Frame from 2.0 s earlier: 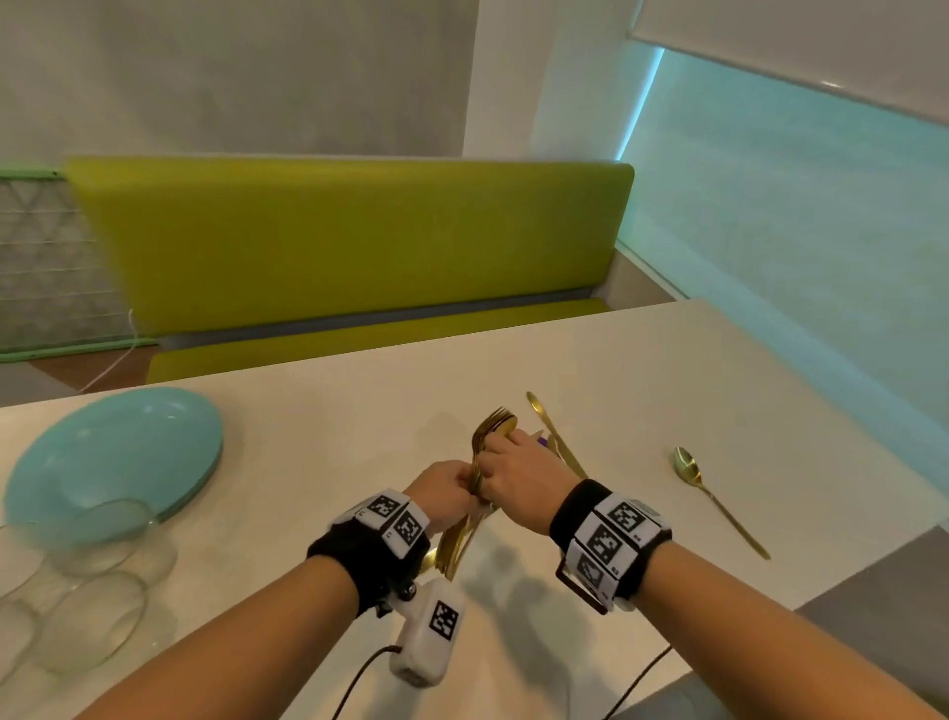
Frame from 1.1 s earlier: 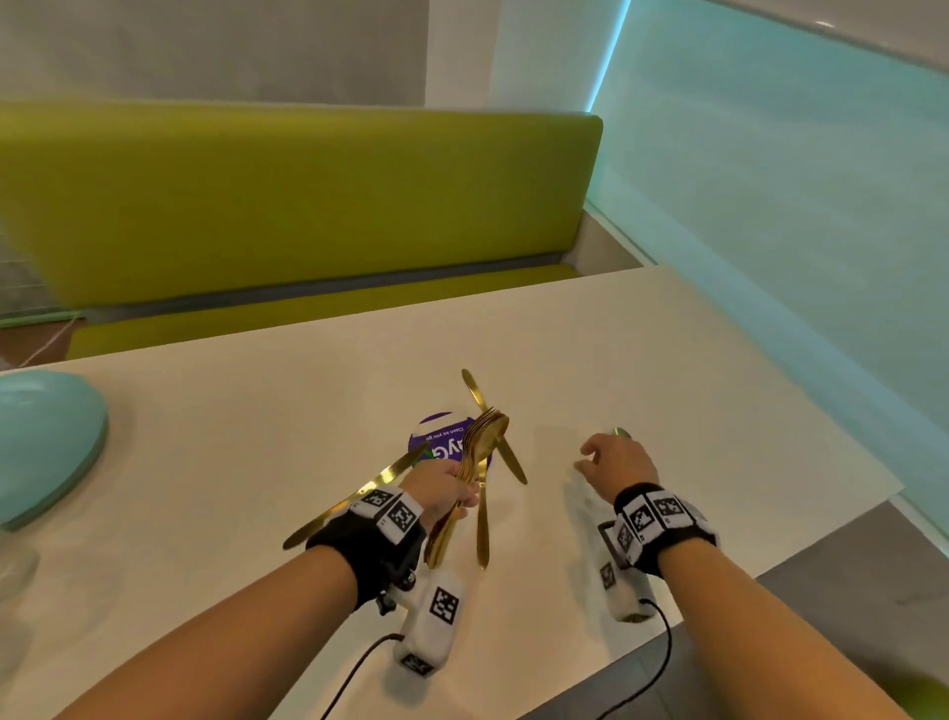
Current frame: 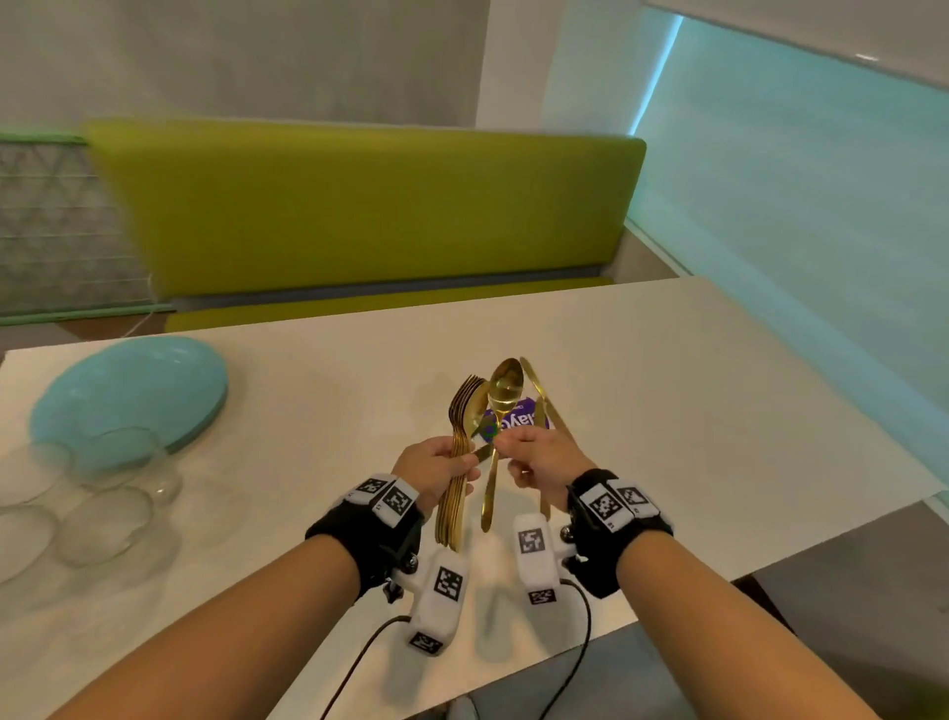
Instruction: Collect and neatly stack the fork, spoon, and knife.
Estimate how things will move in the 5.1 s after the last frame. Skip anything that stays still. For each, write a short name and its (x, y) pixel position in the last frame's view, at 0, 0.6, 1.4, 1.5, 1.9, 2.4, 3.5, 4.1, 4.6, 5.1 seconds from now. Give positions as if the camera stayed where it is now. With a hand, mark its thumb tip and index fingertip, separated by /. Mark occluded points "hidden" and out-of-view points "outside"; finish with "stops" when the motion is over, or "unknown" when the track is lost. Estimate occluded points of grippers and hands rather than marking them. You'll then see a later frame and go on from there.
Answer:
bunch of gold forks and spoons: (458, 460) (239, 573) (69, 663) (67, 665) (72, 663) hidden (104, 579) stops
gold knife: (433, 453) (433, 453) (433, 453) (433, 453) (433, 453) (433, 453) (430, 429) (380, 415) (388, 422) (421, 421)
gold knife: hidden (436, 482) (436, 482) (436, 482) (436, 482) (436, 482) (455, 470) (454, 460) (455, 455) (429, 420)
left hand: (472, 458)/(472, 450) (272, 586)/(282, 547) (44, 685)/(70, 646) (34, 688)/(60, 649) (58, 678)/(59, 640) (256, 546)/(244, 521) (404, 457)/(400, 452) (384, 422)/(383, 423) (392, 438)/(394, 427) (420, 436)/(433, 438)
right hand: (494, 440)/(492, 445) (268, 556)/(262, 571) (297, 576)/(313, 589) (300, 577)/(316, 588) (316, 569)/(332, 580) (393, 531)/(405, 543) (452, 467)/(471, 480) (451, 479)/(461, 486) (447, 473)/(459, 479) (422, 425)/(429, 439)

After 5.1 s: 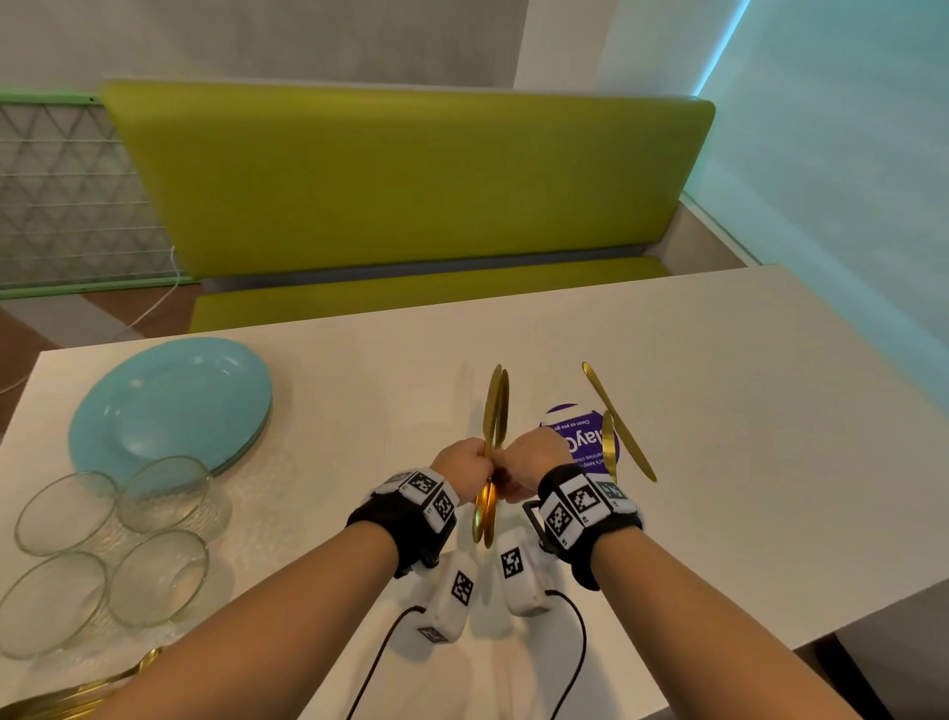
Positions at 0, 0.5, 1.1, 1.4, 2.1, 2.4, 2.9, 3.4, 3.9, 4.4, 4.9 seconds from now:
gold knife: (488, 448) (505, 441) (500, 438) (494, 436) (510, 427) (500, 422) (477, 391) (475, 391) (484, 385) (423, 438) (316, 679)
gold knife: (497, 448) (521, 419) hidden hidden hidden hidden hidden hidden hidden hidden hidden
gold knife: (609, 445) (609, 445) (608, 459) (598, 459) (508, 438) hidden hidden hidden hidden hidden hidden
gold knife: (618, 422) (618, 422) (618, 422) (618, 422) (618, 422) (618, 422) (609, 406) (591, 394) (569, 380) (483, 448) hidden
left hand: (487, 466)/(500, 467) (507, 460)/(515, 461) (502, 448)/(509, 451) (499, 443)/(507, 448) (514, 438)/(517, 447) (507, 428)/(512, 435) (473, 402)/(486, 405) (475, 404)/(486, 406) (489, 404)/(491, 398) (440, 475)/(440, 452) outside
right hand: (490, 454)/(495, 467) (540, 455)/(545, 471) (611, 494)/(621, 502) (600, 494)/(612, 499) (510, 433)/(517, 457) (509, 438)/(506, 442) (599, 399)/(615, 409) (598, 397)/(607, 400) (583, 390)/(584, 390) (463, 464)/(457, 463) (318, 687)/(335, 671)

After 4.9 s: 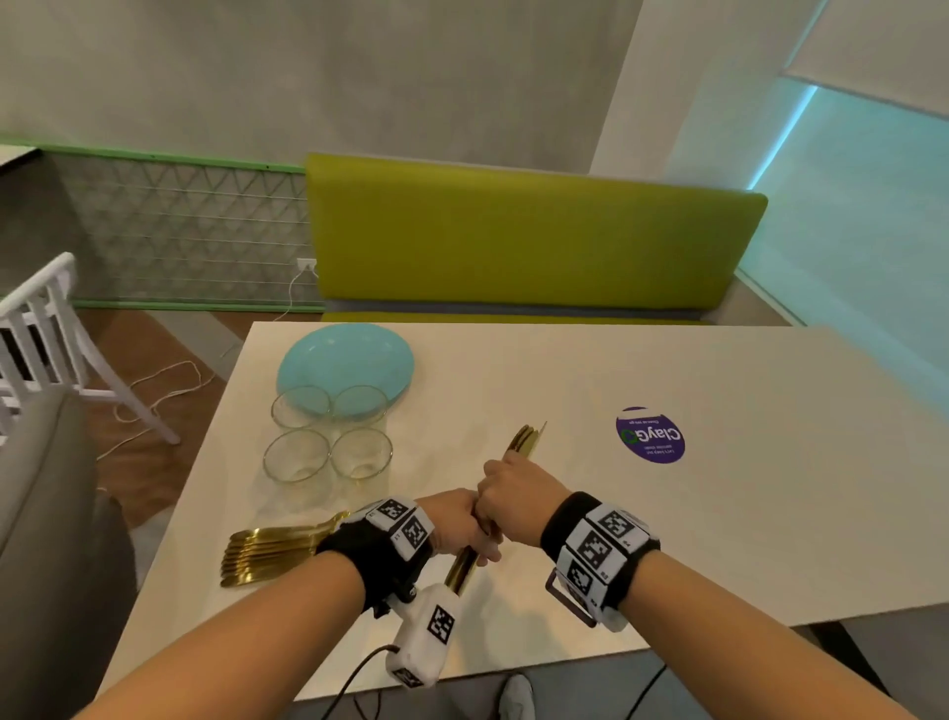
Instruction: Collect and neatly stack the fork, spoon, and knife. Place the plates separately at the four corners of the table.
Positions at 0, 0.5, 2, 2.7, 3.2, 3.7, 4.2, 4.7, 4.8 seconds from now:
gold knife: (492, 502) (461, 527) (340, 590) (367, 589) stops
light blue plate: (346, 370) (346, 370) (346, 370) (346, 370) (346, 370) (354, 364) (418, 347) (529, 366) (534, 390)
left hand: (498, 558)/(500, 548) (464, 583)/(466, 572) (282, 592)/(297, 581) (375, 414)/(378, 404) (359, 317)/(327, 311) (343, 335)/(315, 339) (364, 327)/(347, 328) (429, 340)/(448, 370) (433, 361)/(466, 376)
right hand: (486, 516)/(491, 518) (450, 539)/(457, 536) (450, 519)/(454, 513) (460, 443)/(466, 441) (443, 362)/(454, 368) (391, 382)/(407, 383) (465, 355)/(468, 358) (597, 388)/(591, 383) (606, 411)/(596, 406)

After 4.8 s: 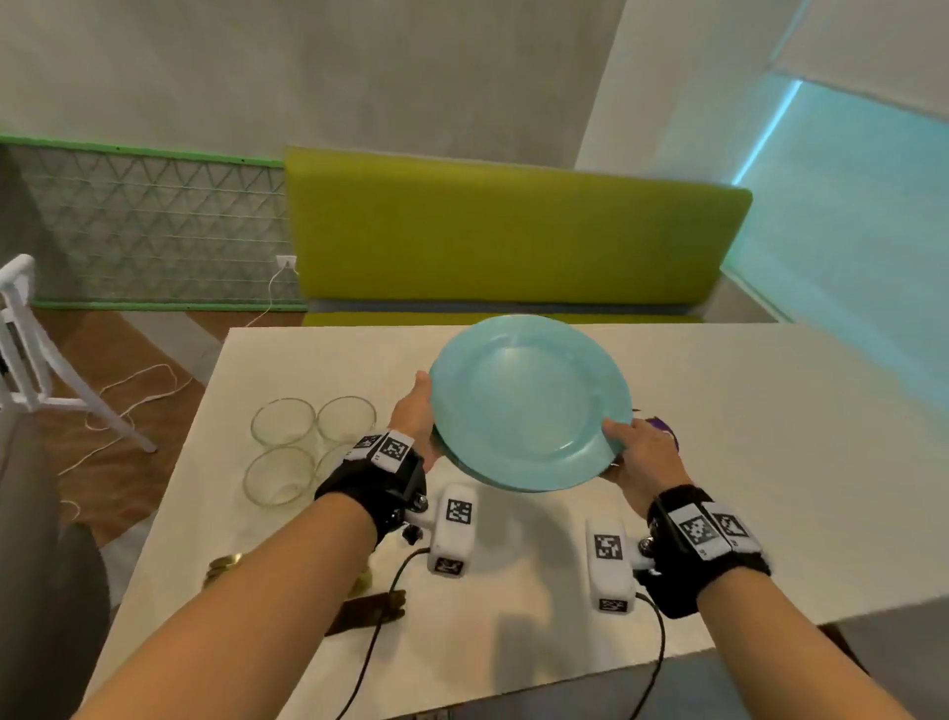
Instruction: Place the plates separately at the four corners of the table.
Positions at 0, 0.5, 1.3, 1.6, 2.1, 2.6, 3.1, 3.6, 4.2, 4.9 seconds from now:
light blue plate: (529, 401) (545, 441) (641, 472) (594, 520) (573, 537) (571, 540) (560, 556) stops
light blue plate: hidden hidden (441, 389) (443, 403) (441, 409) (470, 416) (568, 431) (655, 455) (761, 518) (764, 522)
light blue plate: hidden hidden hidden hidden hidden hidden hidden (592, 401) (614, 395) (616, 406)
left hand: (423, 372)/(457, 387) (445, 398)/(476, 421) (363, 368)/(355, 390) (354, 383)/(356, 403) (346, 394)/(348, 408) (385, 396)/(383, 412) (490, 381)/(497, 405) (576, 389)/(555, 401) (554, 366)/(542, 379) (550, 373)/(539, 387)
right hand: (604, 422)/(593, 416) (628, 469)/(632, 452) (717, 513)/(702, 514) (663, 549)/(651, 559) (621, 603)/(622, 595) (638, 606)/(642, 606) (674, 454)/(664, 464) (760, 470)/(748, 477) (810, 550)/(808, 559) (812, 545)/(833, 569)

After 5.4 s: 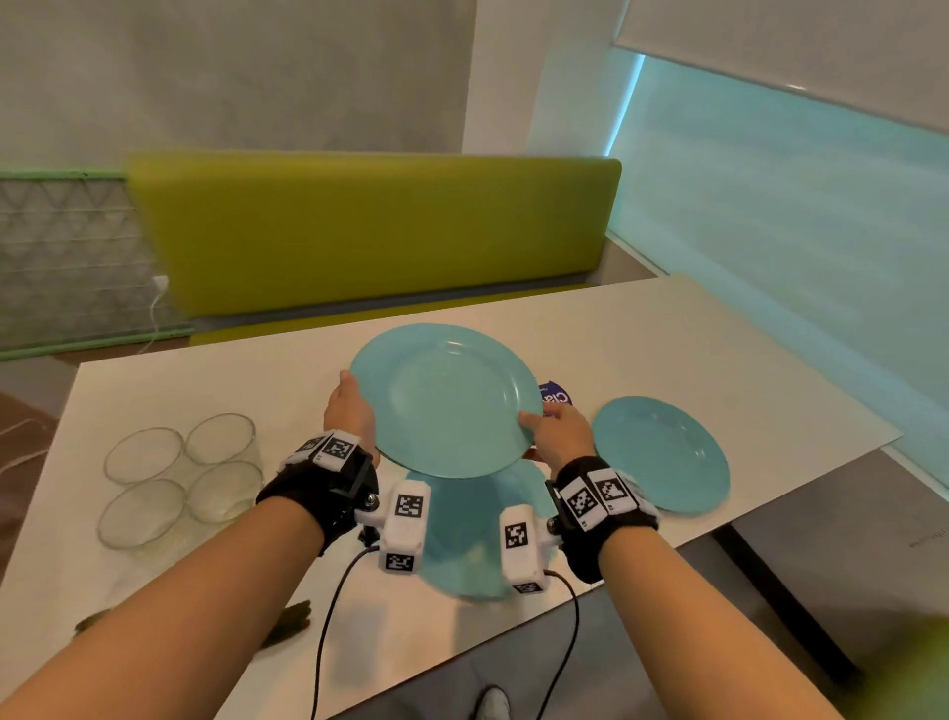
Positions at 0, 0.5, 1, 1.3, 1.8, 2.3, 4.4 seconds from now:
light blue plate: (446, 399) (455, 357) (432, 358) (424, 358) (412, 346) (403, 360) (403, 360)
light blue plate: hidden (317, 354) (307, 316) (305, 317) (313, 314) (392, 332) (556, 333)
left hand: (344, 369)/(357, 385) (233, 342)/(248, 356) (224, 309)/(233, 324) (227, 309)/(236, 325) (245, 311)/(241, 322) (321, 310)/(331, 323) (402, 356)/(403, 361)
right hand: (521, 417)/(520, 415) (514, 379)/(510, 383) (476, 379)/(472, 382) (451, 383)/(457, 391) (429, 386)/(436, 393) (451, 337)/(443, 337) (544, 365)/(550, 372)

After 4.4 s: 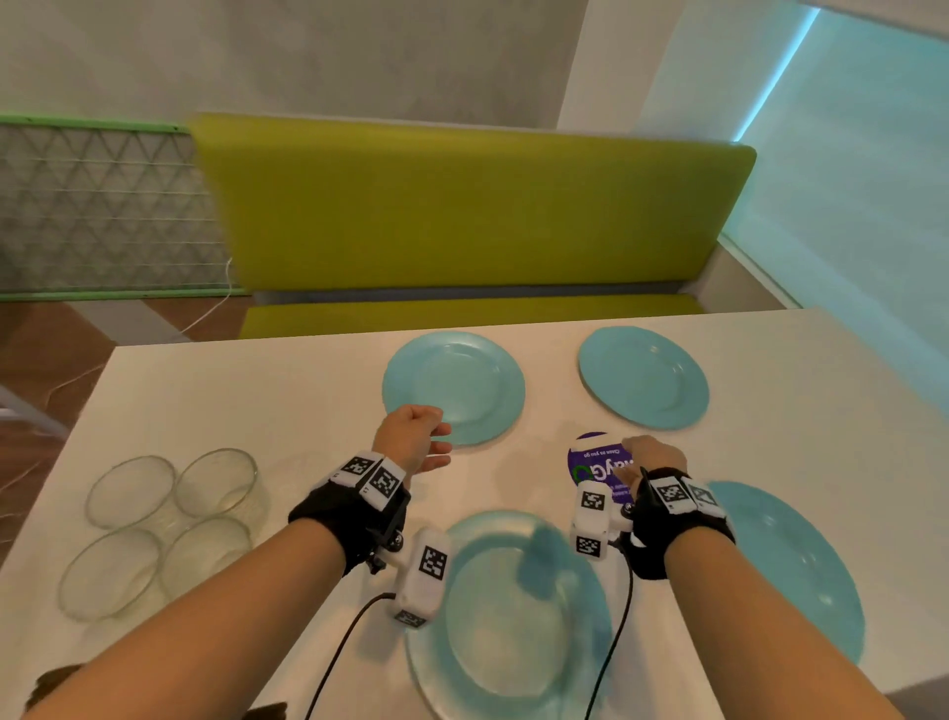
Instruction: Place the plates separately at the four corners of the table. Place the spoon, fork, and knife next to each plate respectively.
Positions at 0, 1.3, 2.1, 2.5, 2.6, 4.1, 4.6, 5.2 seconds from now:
bunch of gold forks and spoons: hidden (195, 654) (358, 638) (382, 645) (380, 633) (542, 526) (571, 522) (665, 517)
gold spoon: hidden hidden hidden (369, 669) (386, 710) (617, 592) (636, 621) hidden
left hand: (439, 408)/(440, 413) (130, 693)/(145, 668) (355, 678)/(369, 668) (383, 673)/(392, 673) (387, 656)/(391, 661) (567, 528)/(563, 528) (596, 527)/(593, 528) (696, 523)/(697, 525)
right hand: (622, 437)/(628, 442) (412, 595)/(407, 579) (359, 643)/(340, 661) (392, 644)/(382, 671) (415, 634)/(407, 659) (612, 596)/(611, 594) (629, 515)/(626, 529) (691, 503)/(692, 515)

